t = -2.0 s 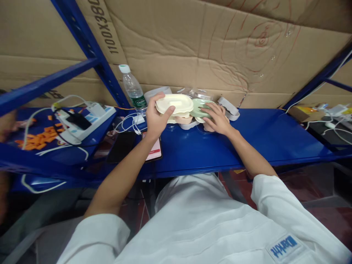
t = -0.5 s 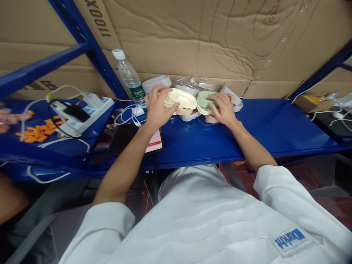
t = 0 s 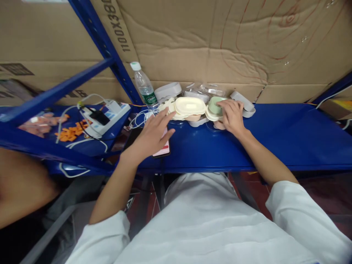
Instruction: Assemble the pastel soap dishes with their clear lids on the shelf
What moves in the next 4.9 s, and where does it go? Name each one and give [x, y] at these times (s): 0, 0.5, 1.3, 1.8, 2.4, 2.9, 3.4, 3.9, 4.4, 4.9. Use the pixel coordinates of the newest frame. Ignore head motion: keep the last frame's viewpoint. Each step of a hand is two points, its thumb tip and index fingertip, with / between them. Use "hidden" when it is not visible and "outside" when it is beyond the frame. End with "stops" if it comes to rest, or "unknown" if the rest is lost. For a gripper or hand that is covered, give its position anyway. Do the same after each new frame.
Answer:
green slotted soap dish: [217, 106] [218, 105] [223, 104] [223, 104] [222, 120] [206, 148] [191, 141] [192, 142] [195, 143] [196, 148]
cream soap dish base: [211, 114] [211, 114] [211, 114] [211, 114] [211, 114] [213, 109] [221, 135] [219, 144] stops
cream soap dish base: [190, 106] [190, 106] [190, 106] [190, 106] [190, 106] [190, 106] [190, 106] [190, 106] [188, 129] [195, 129]
left hand: [175, 128]/[176, 111] [170, 142]/[166, 125] [183, 129]/[182, 119] [207, 173]/[199, 173] [210, 171]/[210, 157] [199, 161]/[202, 156] [185, 154]/[188, 148] [185, 152]/[187, 147] [186, 156]/[189, 150] [189, 158]/[191, 154]
right hand: [222, 109]/[215, 104] [219, 109]/[215, 103] [207, 122]/[200, 115] [235, 134]/[229, 130] [231, 135]/[228, 129] [224, 119]/[221, 112] [229, 149]/[225, 144] [216, 142]/[209, 133] [205, 133]/[199, 130] [214, 142]/[211, 139]

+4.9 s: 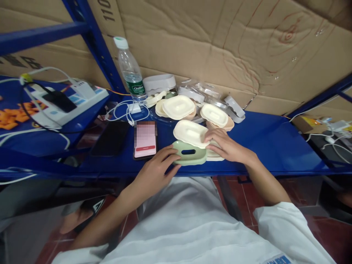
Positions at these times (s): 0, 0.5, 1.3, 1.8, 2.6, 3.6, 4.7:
green slotted soap dish: [189, 153] [188, 149] [197, 150] [200, 147] [196, 150] [190, 151] [192, 151]
cream soap dish base: [215, 154] [215, 154] [199, 161] [200, 158] hidden hidden hidden
cream soap dish base: [191, 134] [251, 136] stops
clear plastic lid: hidden hidden hidden hidden hidden [192, 83] [192, 149]
left hand: [179, 164]/[182, 159] [177, 160]/[179, 154] [184, 162]/[186, 157] [189, 163]/[192, 157] [186, 163]/[189, 158] [183, 161]/[184, 159] [182, 161]/[185, 151]
right hand: [208, 147]/[204, 144] [252, 148]/[252, 145] [208, 161]/[207, 145] [206, 160]/[204, 150] [204, 160]/[200, 151] [194, 84]/[196, 73] [201, 160]/[199, 143]

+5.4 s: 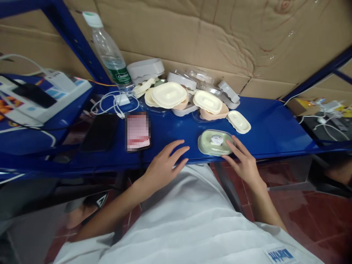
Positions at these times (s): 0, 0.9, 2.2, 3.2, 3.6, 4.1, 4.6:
green slotted soap dish: [216, 143] [263, 123] stops
cream soap dish base: [208, 102] [208, 102] [188, 140] [189, 153] hidden hidden hidden
peach slotted soap dish: [215, 113] [215, 113] [215, 113] [189, 140] stops
clear plastic lid: [216, 140] [264, 121] stops
clear plastic lid: hidden hidden hidden [206, 115] [206, 115] [206, 115] [210, 125]
left hand: [185, 159]/[188, 149] [186, 159]/[187, 154] [179, 154]/[185, 149] stops
right hand: [224, 156]/[227, 141] [260, 129]/[271, 118] [204, 139]/[198, 129] [197, 154]/[187, 148] [226, 126]/[225, 114] [215, 127]/[211, 120] [221, 117]/[217, 114]

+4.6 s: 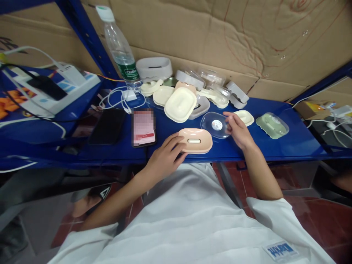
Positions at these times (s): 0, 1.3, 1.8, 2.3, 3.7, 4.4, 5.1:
cream soap dish base: [180, 104] [180, 104] [180, 104] [180, 104] [222, 119] [201, 128] [192, 138]
peach slotted soap dish: [195, 141] [194, 140] [195, 142] [192, 141] [256, 105] stops
grey slotted soap dish: [201, 108] [201, 108] [201, 108] [201, 108] [201, 108] [201, 108] [195, 112]
clear plastic lid: [216, 125] [214, 126] [196, 137] [193, 137] [257, 102] stops
left hand: [185, 152]/[188, 147] [185, 152]/[186, 147] [186, 151]/[188, 134] [186, 152]/[185, 138] [186, 152]/[186, 145] [188, 153]/[191, 138] [184, 149]/[186, 135]
right hand: [228, 117]/[223, 114] [214, 137]/[212, 124] [207, 149]/[200, 136] [201, 154]/[191, 141] [228, 132]/[226, 122] [210, 129]/[204, 121] [207, 116]/[202, 113]

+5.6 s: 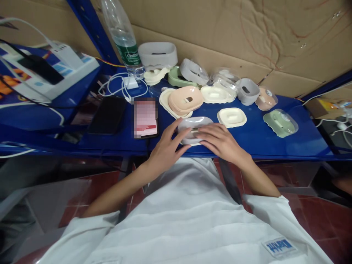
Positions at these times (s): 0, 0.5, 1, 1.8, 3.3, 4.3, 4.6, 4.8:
cream soap dish base: [232, 117] [232, 117] [232, 117] [232, 117] [232, 117] [196, 134] [198, 144] hidden
peach slotted soap dish: [186, 100] [186, 100] [186, 100] [186, 100] [186, 100] [192, 97] [197, 131] [197, 132]
grey slotted soap dish: [195, 130] [197, 131] [197, 131] [198, 134] [261, 120] [264, 121] stops
clear plastic lid: [224, 79] [224, 79] [227, 82] [199, 130] [262, 118] [266, 117] stops
left hand: [188, 144]/[192, 130] [188, 145]/[191, 137] [188, 145]/[191, 137] [189, 145]/[192, 127] [190, 147]/[193, 137] [188, 145]/[192, 135] [187, 145]/[194, 134] [188, 146]/[193, 139]
right hand: [202, 144]/[193, 136] [224, 109]/[218, 99] [233, 84]/[233, 81] [210, 145]/[206, 135] [250, 125]/[252, 115] [203, 110]/[197, 104] [210, 142]/[201, 136] [207, 144]/[196, 136]

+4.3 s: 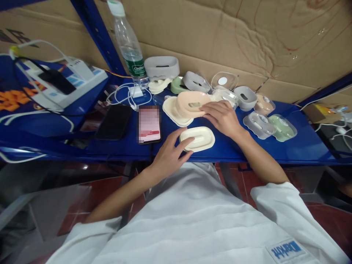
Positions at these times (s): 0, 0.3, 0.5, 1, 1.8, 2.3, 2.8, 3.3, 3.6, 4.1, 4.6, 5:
cream soap dish base: [197, 139] [199, 148] hidden hidden hidden hidden hidden hidden hidden hidden hidden hidden
peach slotted soap dish: [194, 104] [199, 136] [198, 137] [200, 139] [200, 139] [201, 138] [202, 139] [202, 138] [203, 141] [311, 120] [298, 128] [300, 129]
clear plastic lid: [225, 97] [225, 97] [225, 97] [225, 97] [221, 108] [220, 118] [203, 137] [203, 136] [204, 139] [315, 119] [299, 126] [301, 127]
right hand: [203, 116]/[198, 111] [211, 147]/[202, 141] [208, 149]/[198, 141] [221, 128]/[217, 117] [228, 105]/[228, 97] [221, 108]/[224, 101] [210, 155]/[206, 137] [208, 150]/[202, 132] [207, 157]/[207, 138] [296, 129]/[327, 119] [296, 128]/[312, 122] [212, 140]/[211, 124]

